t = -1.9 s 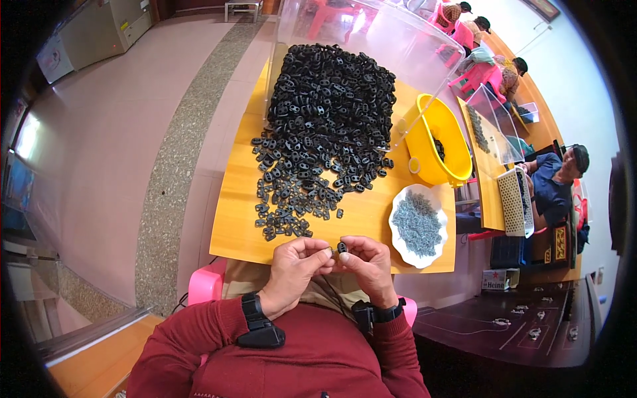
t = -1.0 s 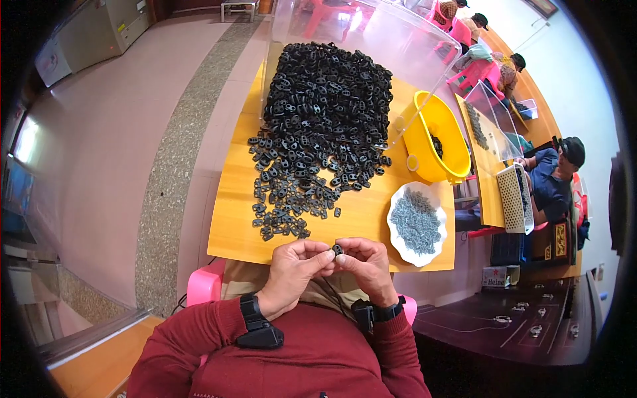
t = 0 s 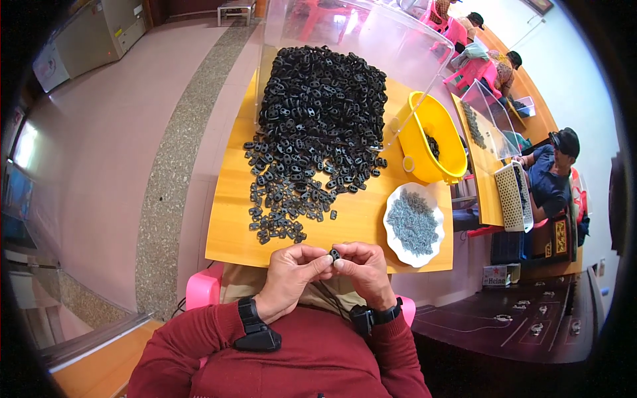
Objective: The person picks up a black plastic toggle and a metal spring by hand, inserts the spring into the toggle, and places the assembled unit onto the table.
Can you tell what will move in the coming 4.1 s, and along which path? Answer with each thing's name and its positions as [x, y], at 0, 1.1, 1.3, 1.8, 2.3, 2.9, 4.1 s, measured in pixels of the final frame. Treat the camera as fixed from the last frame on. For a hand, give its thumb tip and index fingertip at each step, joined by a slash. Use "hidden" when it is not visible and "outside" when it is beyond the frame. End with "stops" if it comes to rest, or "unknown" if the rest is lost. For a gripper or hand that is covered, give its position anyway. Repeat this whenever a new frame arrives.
black plastic toggle body: [334, 255] [423, 193] hidden hidden hidden hidden hidden
right hand: [338, 262]/[335, 249] [428, 201]/[424, 190] [453, 176]/[452, 167] [340, 222]/[342, 210] [338, 229]/[342, 223] [335, 259]/[334, 250] [408, 241]/[408, 238]

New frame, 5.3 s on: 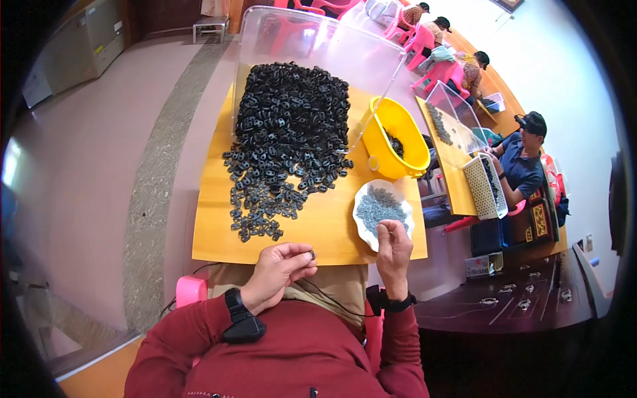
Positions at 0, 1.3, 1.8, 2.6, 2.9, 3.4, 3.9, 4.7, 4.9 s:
small black toggle insert: [313, 255] [311, 255] [313, 252] [314, 254] [313, 256] [314, 258] [313, 255] [297, 243] [297, 244]
small metal spring: hidden hidden [316, 251] [316, 253] [316, 256] hidden hidden [299, 240] [300, 241]
left hand: [308, 255]/[311, 250] [306, 255]/[307, 249] [308, 254]/[310, 247] [306, 255]/[309, 250] [306, 256]/[308, 252] [308, 257]/[309, 253] [307, 254]/[309, 249] [293, 245]/[294, 240] [294, 246]/[294, 239]
right hand: [380, 228]/[381, 227] [317, 254]/[313, 254] [322, 250]/[316, 250] [323, 252]/[318, 249] [322, 255]/[316, 252] [320, 256]/[316, 257] [319, 253]/[314, 254] [306, 219]/[307, 210] [303, 208]/[304, 197]

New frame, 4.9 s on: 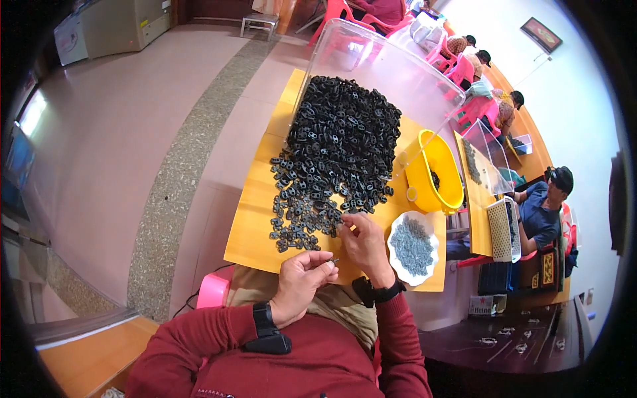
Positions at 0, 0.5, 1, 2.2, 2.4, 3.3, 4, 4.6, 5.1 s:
black plastic toggle body: hidden hidden hidden hidden hidden [328, 185] [351, 245] [340, 261] [337, 261]
right hand: [342, 227]/[345, 217] [334, 212]/[335, 204] [325, 215]/[325, 207] [333, 199]/[331, 192] [340, 198]/[339, 193] [331, 189]/[329, 182] [354, 249]/[352, 236] [340, 268]/[338, 253] [337, 268]/[338, 255]

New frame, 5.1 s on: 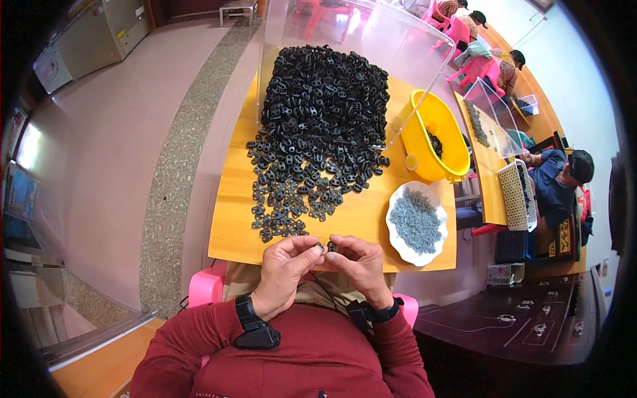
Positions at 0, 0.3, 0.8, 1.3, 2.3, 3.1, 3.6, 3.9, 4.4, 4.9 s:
black plastic toggle body: [330, 246] [332, 246] [329, 245] [332, 247] [335, 247] [333, 254] [334, 253] [334, 255] [337, 261] [358, 243]
left hand: [316, 250]/[317, 242] [317, 250]/[318, 242] [316, 249]/[317, 241] [318, 250]/[319, 244] [320, 252]/[321, 245] [323, 254]/[326, 249] [325, 255]/[328, 250] [325, 257]/[327, 254] [329, 261]/[329, 259] [325, 255]/[325, 256]
right hand: [331, 253]/[331, 238] [330, 254]/[330, 239] [333, 253]/[330, 240] [336, 250]/[332, 242] [336, 255]/[334, 237] [336, 264]/[330, 245] [337, 262]/[330, 245] [337, 266]/[331, 248] [339, 270]/[334, 253] [360, 250]/[357, 233]

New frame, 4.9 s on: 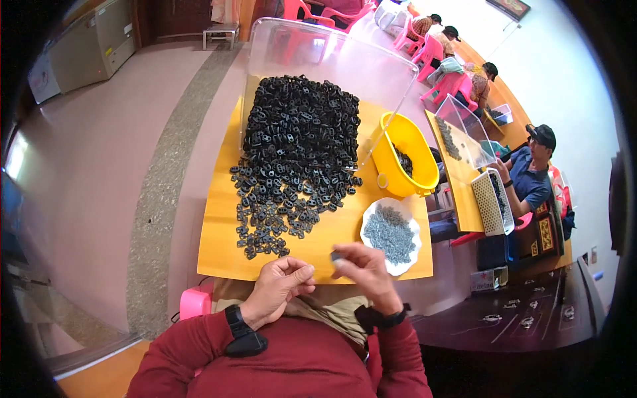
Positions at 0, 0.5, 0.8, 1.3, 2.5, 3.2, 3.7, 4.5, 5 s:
right hand: [338, 262]/[334, 248] [389, 193]/[386, 187] [335, 211]/[338, 201] [332, 212]/[332, 202] [328, 192]/[329, 184] [327, 192]/[328, 185] [317, 250]/[314, 246] unknown

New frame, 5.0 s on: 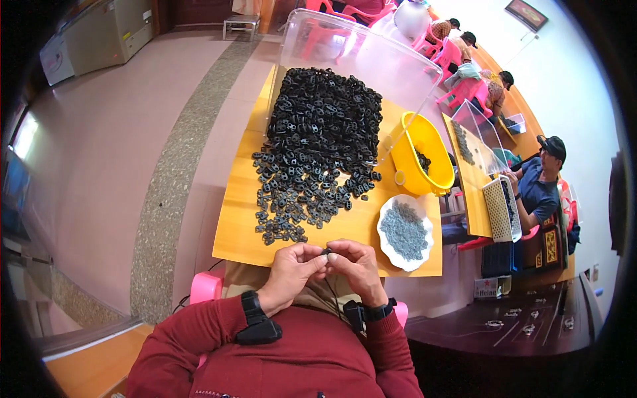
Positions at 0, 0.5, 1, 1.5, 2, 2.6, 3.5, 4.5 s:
black plastic toggle body: [326, 252] [336, 235] [345, 218] stops
small black toggle insert: hidden hidden [327, 241] hidden hidden [336, 273] [334, 271] hidden
left hand: [323, 257]/[324, 252] [324, 256]/[324, 249] [319, 252]/[318, 245] [319, 254]/[319, 246] [329, 262]/[332, 264] [331, 273]/[335, 269] [329, 271]/[333, 264] unknown
right hand: [332, 255]/[328, 246] [341, 228]/[341, 216] [329, 258]/[331, 243] [334, 279]/[334, 271] [337, 267]/[336, 266] [389, 256]/[393, 247] [403, 245]/[406, 245] [407, 241]/[407, 240]

